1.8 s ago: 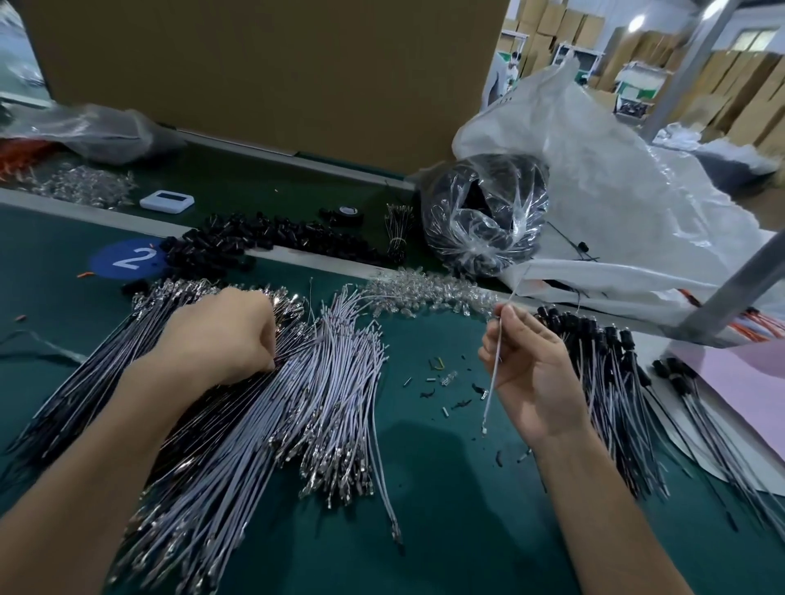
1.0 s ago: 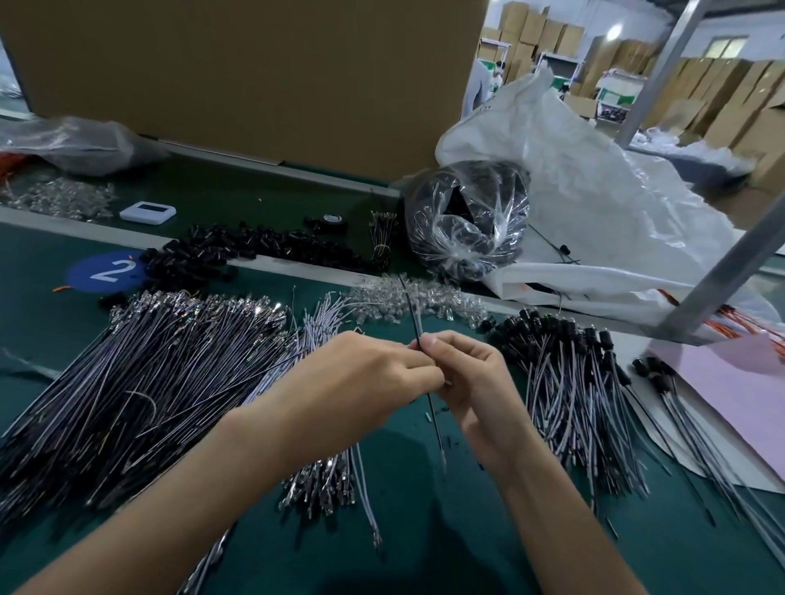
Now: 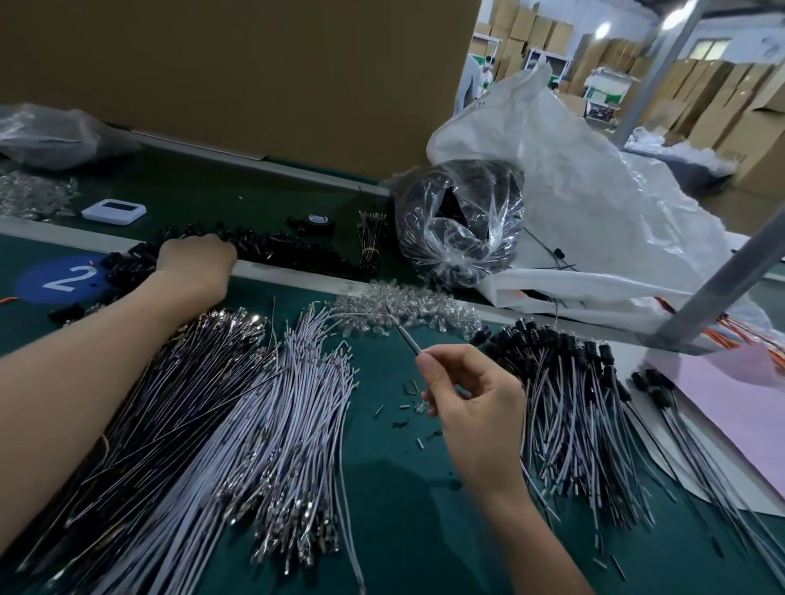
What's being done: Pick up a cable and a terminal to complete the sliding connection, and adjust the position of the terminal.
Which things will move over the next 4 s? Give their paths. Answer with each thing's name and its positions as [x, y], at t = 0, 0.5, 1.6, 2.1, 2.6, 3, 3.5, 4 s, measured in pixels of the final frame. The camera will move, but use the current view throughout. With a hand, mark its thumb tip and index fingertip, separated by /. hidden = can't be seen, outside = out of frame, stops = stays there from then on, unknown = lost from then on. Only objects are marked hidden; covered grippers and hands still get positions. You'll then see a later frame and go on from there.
grey wire with metal terminal: [451, 384] [438, 377] [419, 363] [424, 356] [429, 352] [430, 359] [430, 356] [410, 365]
black wire with metal terminal: [451, 386] [435, 379] [415, 368] [418, 363] [420, 353] [420, 358] [423, 358] [405, 369]
left hand: [203, 273]/[217, 268] [356, 345]/[393, 353] [347, 332]/[364, 338] [356, 335]/[372, 342] [363, 343]/[379, 343] [360, 343]/[376, 334] [366, 360]/[382, 335] [381, 378]/[391, 350]
right hand: [420, 356]/[417, 363] [414, 355]/[414, 368] [415, 361]/[414, 373] [421, 356]/[419, 368] [422, 352]/[423, 360] [420, 356]/[418, 364] [424, 356]/[421, 364] [403, 365]/[403, 372]

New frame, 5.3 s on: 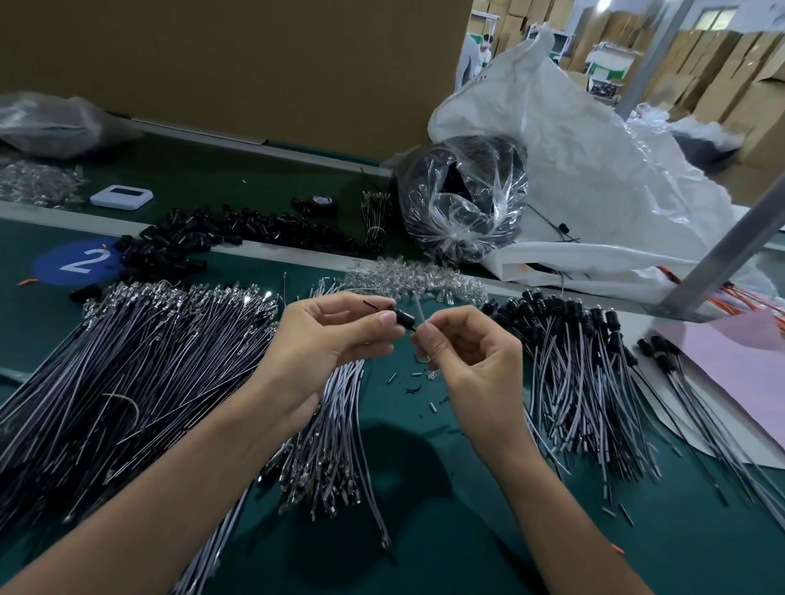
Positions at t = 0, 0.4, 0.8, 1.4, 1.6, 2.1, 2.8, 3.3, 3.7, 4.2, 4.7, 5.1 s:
grey wire with metal terminal: [424, 323] [428, 324] [427, 327] [425, 342] [421, 344] [370, 303] [415, 370] [410, 377] [407, 378] [404, 383] [399, 384] [397, 388]
black wire with metal terminal: [420, 331] [425, 326] [423, 328] [422, 342] [420, 345] [368, 305] [425, 381] [421, 381] [418, 380] [419, 381] [411, 386] [410, 388]
black plastic socket: [404, 319] [372, 289] [376, 295] [405, 330] [404, 334] [419, 334] [403, 336] [399, 329] [394, 325] stops
left hand: [396, 321]/[396, 308] [358, 301]/[364, 285] [360, 302]/[367, 287] [398, 327]/[403, 313] [399, 324]/[407, 319] [309, 265]/[316, 264] [413, 332]/[421, 323] [409, 327]/[414, 312] [388, 304]/[393, 292] [387, 300]/[399, 294] [384, 296]/[398, 287] [389, 300]/[403, 288]
right hand: [416, 326]/[421, 334] [419, 329]/[427, 336] [422, 328]/[428, 333] [409, 339]/[420, 329] [396, 349]/[408, 331] [410, 341]/[419, 333] [405, 342]/[410, 311] [396, 344]/[387, 351] [393, 345]/[387, 351] [393, 341]/[387, 350] [397, 342]/[382, 354] [398, 346]/[385, 358]

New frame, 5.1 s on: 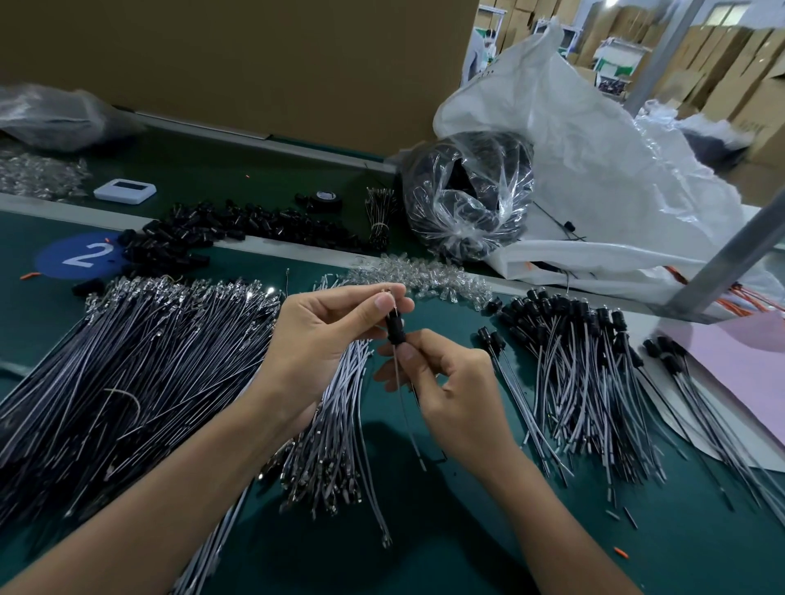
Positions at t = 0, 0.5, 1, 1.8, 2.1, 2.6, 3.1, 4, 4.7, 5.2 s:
grey wire with metal terminal: [400, 388] [400, 389] [402, 402] [406, 392] [406, 383] [389, 389] [347, 354] hidden hidden hidden
black wire with metal terminal: [413, 388] [414, 389] [420, 402] [418, 392] [409, 384] [396, 371] [345, 354] hidden hidden hidden
black plastic socket: [395, 328] [395, 329] [399, 334] [414, 305] [416, 306] [393, 296] [370, 291] [395, 326] [406, 335] [407, 335]
small clear bulb: hidden hidden hidden hidden hidden hidden hidden [409, 315] [423, 329] [419, 332]
left hand: [392, 298]/[407, 287] [393, 305]/[408, 293] [405, 315]/[416, 310] [422, 325]/[437, 308] [423, 324]/[439, 302] [405, 310]/[420, 291] [372, 308]/[375, 294] [395, 347]/[407, 319] [406, 355]/[407, 337] [408, 348]/[410, 331]
right hand: [401, 344]/[387, 356] [402, 344]/[389, 360] [393, 349]/[379, 349] [401, 333]/[388, 358] [402, 343]/[386, 351] [384, 348]/[371, 362] [475, 295]/[451, 279] [407, 317]/[409, 307] [424, 332]/[424, 325] [417, 333]/[420, 327]

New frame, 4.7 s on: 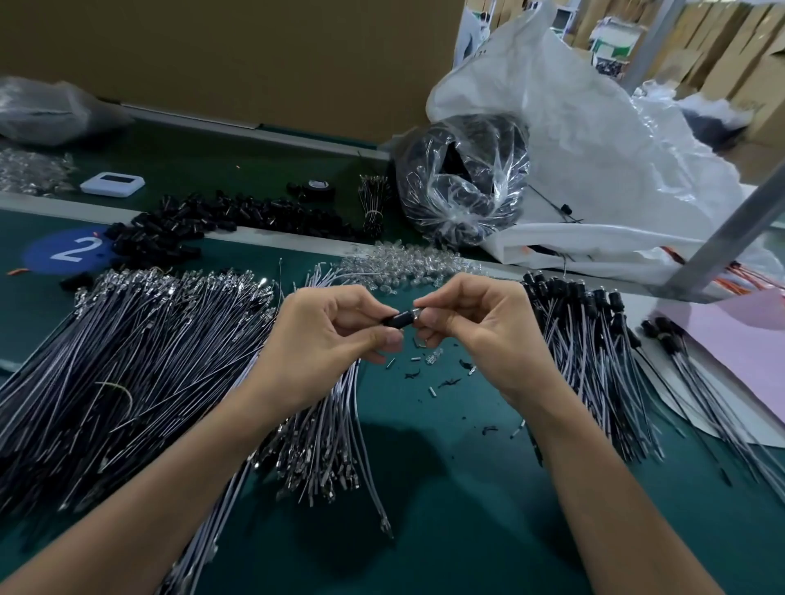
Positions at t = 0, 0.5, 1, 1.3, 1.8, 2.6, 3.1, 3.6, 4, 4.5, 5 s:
black plastic socket: [400, 320] [401, 320] [730, 251] hidden hidden hidden hidden hidden hidden hidden hidden
small clear bulb: [417, 314] [413, 316] [725, 233] hidden hidden hidden hidden hidden hidden hidden hidden
grey wire with metal terminal: hidden hidden hidden hidden [350, 363] [432, 330] [426, 357] [454, 348] [413, 300] [416, 298] [419, 297]
black wire with metal terminal: hidden hidden hidden hidden hidden hidden [417, 351] [451, 342] [408, 301] stops
left hand: [400, 340]/[401, 322] [402, 333]/[404, 315] [342, 249]/[376, 265] [270, 216]/[328, 249] [254, 219]/[313, 253] [261, 326]/[265, 331] [401, 366]/[412, 369] [417, 322]/[440, 322] [421, 270]/[405, 267] [413, 266]/[407, 284] [373, 216]/[368, 234]
right hand: [419, 317]/[418, 310] [411, 318]/[414, 311] [744, 227]/[689, 229] [641, 270]/[639, 271] [331, 338]/[366, 377] [443, 275]/[422, 286] [414, 304]/[396, 314] [423, 291]/[417, 297] [406, 305]/[402, 309] [415, 305]/[409, 305] [414, 302]/[409, 310]

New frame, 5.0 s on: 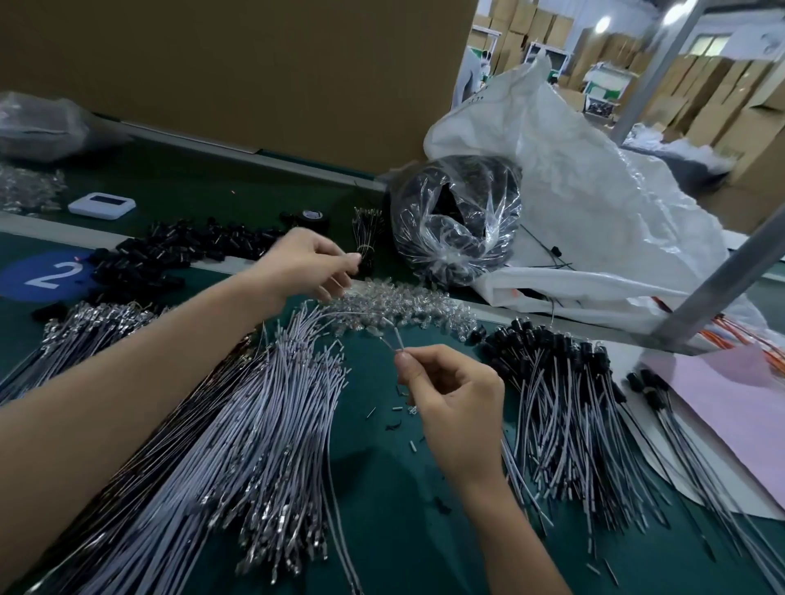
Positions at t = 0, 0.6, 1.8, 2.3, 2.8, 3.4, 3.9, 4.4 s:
grey wire with metal terminal: [404, 350] [396, 353] [408, 348] [409, 347] [402, 352] [386, 361] [401, 352] [389, 359]
black wire with metal terminal: [396, 351] [391, 355] [399, 351] [400, 350] [395, 357] [389, 367] [388, 358] [385, 361]
black plastic socket: hidden hidden [357, 323] [366, 330] [373, 348] [375, 357] [363, 341] [347, 333]
left hand: [362, 259]/[357, 276] [320, 266]/[330, 265] [347, 333]/[349, 310] [355, 341]/[359, 316] [373, 359]/[375, 330] [367, 354]/[355, 320] [350, 339]/[353, 328] [333, 329]/[338, 311]
right hand: [398, 354]/[393, 362] [393, 359]/[390, 361] [402, 349]/[398, 360] [401, 347]/[399, 359] [395, 354]/[393, 361] [376, 369]/[382, 367] [386, 356]/[395, 362] [385, 367]/[391, 364]

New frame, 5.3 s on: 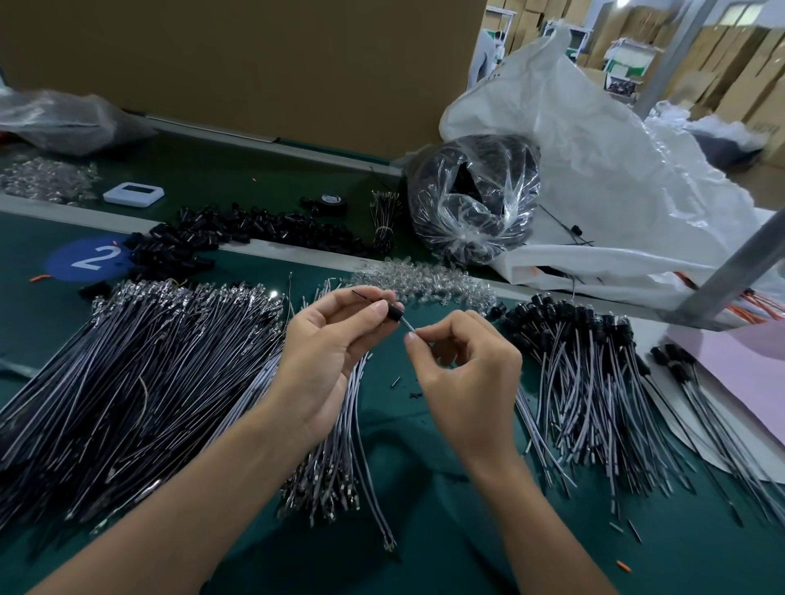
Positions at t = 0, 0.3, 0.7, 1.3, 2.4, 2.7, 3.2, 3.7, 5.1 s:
grey wire with metal terminal: [415, 331] [412, 327] [416, 326] [421, 339] [469, 367] [430, 383] [419, 369] [408, 361] [398, 367]
black wire with metal terminal: [412, 332] [411, 330] [413, 328] [420, 340] [488, 368] [445, 388] [429, 371] [424, 364] [412, 383]
black plastic socket: [392, 313] [392, 311] [396, 312] [410, 328] [479, 292] [414, 310] [395, 303] [401, 312] [390, 313]
left hand: [383, 309]/[383, 294] [383, 309]/[373, 282] [385, 309]/[374, 278] [400, 325]/[397, 292] [350, 260]/[381, 296] [429, 323]/[435, 324] [408, 305]/[420, 294] [397, 300]/[396, 287] [382, 290]/[397, 277]
right hand: [413, 331]/[421, 347] [412, 327]/[414, 336] [418, 326]/[420, 329] [405, 335]/[420, 308] [490, 293]/[462, 281] [425, 312]/[419, 293] [394, 337]/[389, 344] [394, 335]/[391, 338] [396, 332]/[381, 332]

